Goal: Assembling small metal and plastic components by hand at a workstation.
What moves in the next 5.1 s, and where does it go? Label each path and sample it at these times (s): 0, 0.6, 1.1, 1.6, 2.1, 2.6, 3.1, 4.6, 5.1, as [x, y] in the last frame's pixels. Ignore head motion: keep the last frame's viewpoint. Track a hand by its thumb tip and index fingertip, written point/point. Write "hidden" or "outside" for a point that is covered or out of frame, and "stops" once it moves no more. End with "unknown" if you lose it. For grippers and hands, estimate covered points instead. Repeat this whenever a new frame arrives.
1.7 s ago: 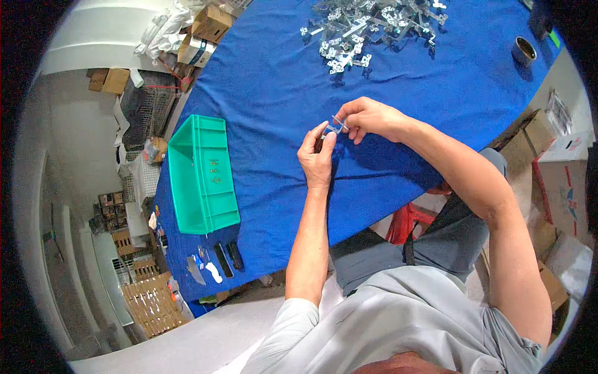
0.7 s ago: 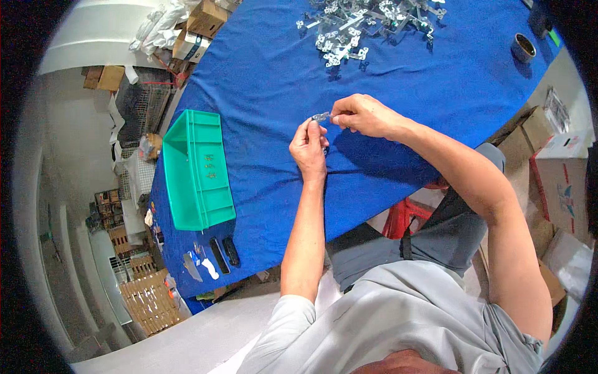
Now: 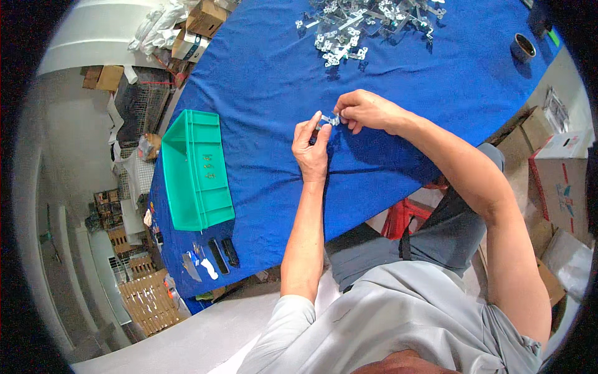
left hand: [329, 127]/[319, 113] [330, 127]/[322, 114] [315, 122]/[315, 116] [325, 127]/[317, 114] [331, 128]/[324, 116] [316, 123]/[316, 117] [318, 122]/[315, 116] [323, 124]/[314, 116] [325, 124]/[316, 116]
right hand: [338, 116]/[339, 118] [334, 102]/[336, 101] [335, 120]/[339, 119] [337, 118]/[340, 118] [332, 110]/[336, 115] [332, 107]/[336, 114] [332, 120]/[338, 121] stops

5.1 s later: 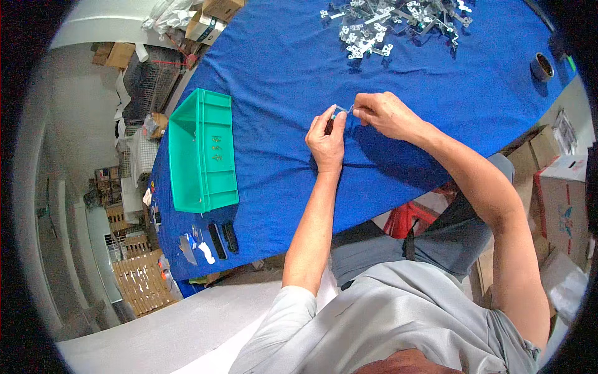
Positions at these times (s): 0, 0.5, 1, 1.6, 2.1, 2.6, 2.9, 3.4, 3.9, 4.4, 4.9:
silver metal bracket: [341, 109] [341, 111] [339, 110] [340, 109] [341, 111] [338, 109] [339, 108] [343, 110] [348, 111] [238, 143] [238, 147]
small thin pin: hidden hidden hidden hidden hidden [351, 94] [347, 109] hidden hidden hidden hidden
left hand: [341, 115]/[333, 107] [349, 115]/[339, 106] [342, 114]/[337, 108] [338, 112]/[333, 106] [345, 116]/[336, 107] [341, 115]/[336, 110] [337, 112]/[334, 109] [344, 116]/[336, 107] [346, 114]/[337, 106] [245, 141]/[229, 139] [351, 68]/[342, 59]
right hand: [353, 111]/[360, 113] [354, 112]/[357, 107] [357, 98]/[361, 97] [353, 114]/[357, 113] [351, 111]/[352, 103] [354, 102]/[357, 101] [351, 113]/[355, 113] [354, 111]/[358, 109] [361, 88]/[365, 87] [348, 112]/[352, 109] [355, 138]/[357, 134]

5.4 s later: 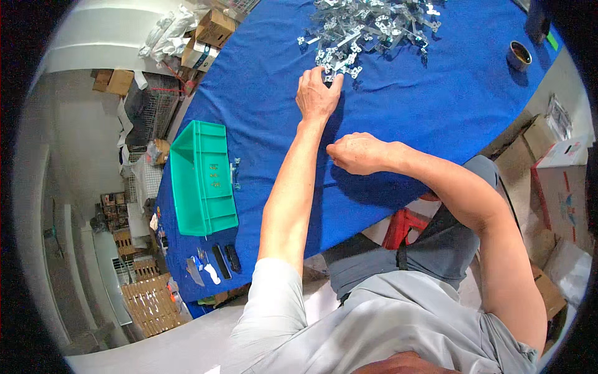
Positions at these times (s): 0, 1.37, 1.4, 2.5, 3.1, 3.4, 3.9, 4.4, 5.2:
silver metal bracket: [328, 76] [312, 72] [308, 74] [312, 139] [316, 136] [324, 128] [331, 125] [335, 128] [337, 130]
left hand: [335, 77]/[323, 69] [305, 64]/[298, 58] [294, 66]/[289, 62] [315, 136]/[309, 124] [319, 134]/[316, 117] [321, 132]/[320, 118] [325, 130]/[327, 121] stops
right hand: [339, 161]/[340, 157] [340, 162]/[339, 158] [340, 162]/[339, 158] [336, 158]/[339, 153] [336, 127]/[341, 131] [341, 124]/[345, 127] [341, 127]/[347, 131] [346, 127]/[349, 128] [345, 110]/[346, 114]

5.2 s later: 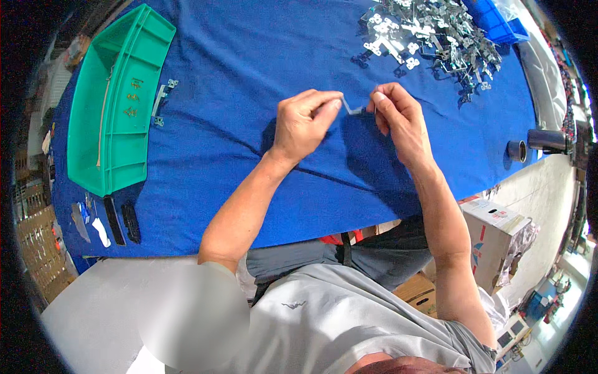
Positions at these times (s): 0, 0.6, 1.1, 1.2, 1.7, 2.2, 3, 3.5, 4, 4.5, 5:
silver metal bracket: [348, 108] [344, 102] [354, 112] [356, 116] [342, 97] [343, 101] [359, 117] [343, 98] [353, 108] [359, 117] [342, 98]
left hand: [336, 103]/[341, 94] [334, 98]/[339, 90] [343, 109]/[345, 97] [345, 112]/[348, 99] [331, 94]/[333, 89] [333, 96]/[336, 88] [347, 113]/[350, 102] [331, 96]/[331, 92] [342, 104]/[343, 93] [347, 111]/[349, 100] [330, 93]/[334, 87]
right hand: [376, 94]/[370, 97] [359, 112]/[358, 113] [363, 107]/[355, 108] [361, 108]/[355, 109] [366, 105]/[360, 107] [360, 111]/[357, 112] [362, 107]/[358, 107] [361, 108]/[356, 112] [362, 108]/[357, 107] [370, 98]/[364, 101] [359, 108]/[355, 112]

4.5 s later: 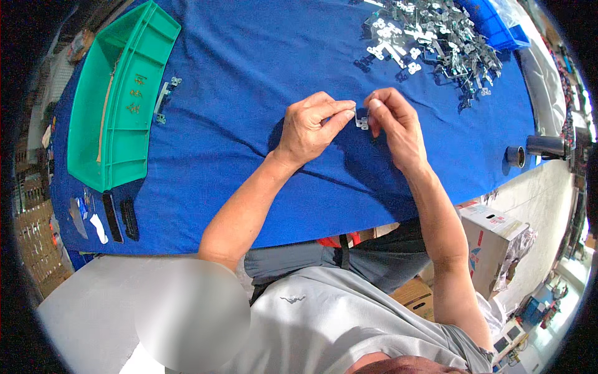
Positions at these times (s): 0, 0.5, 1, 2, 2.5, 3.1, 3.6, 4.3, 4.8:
silver metal bracket: [360, 120] [343, 101] [354, 111] [343, 101] [343, 102] [352, 108] [355, 115] [344, 101] [355, 111]
left hand: [347, 114]/[350, 103] [331, 96]/[335, 90] [343, 107]/[345, 96] [331, 95]/[334, 88] [332, 97]/[335, 90] [338, 103]/[342, 94] [343, 109]/[347, 99] [333, 97]/[333, 90] [342, 106]/[344, 96]
right hand: [371, 102]/[365, 104] [360, 112]/[355, 115] [365, 109]/[355, 105] [359, 113]/[357, 115] [360, 114]/[356, 117] [360, 113]/[358, 115] [364, 108]/[355, 107] [360, 113]/[353, 116] [361, 113]/[360, 114]

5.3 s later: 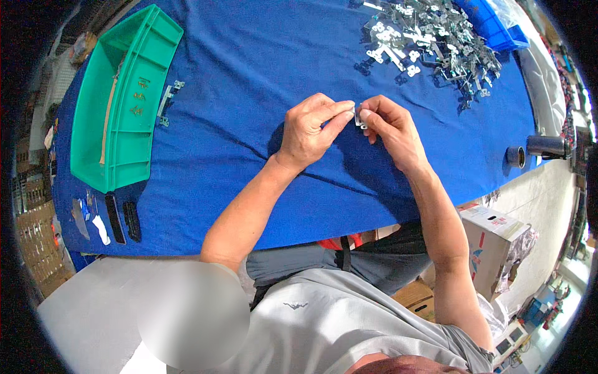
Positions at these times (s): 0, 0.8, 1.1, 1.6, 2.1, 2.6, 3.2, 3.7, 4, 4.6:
silver metal bracket: [358, 119] [347, 104] [348, 105] [350, 108] [355, 113] [349, 106] [354, 112] [347, 103] [348, 104] [351, 108]

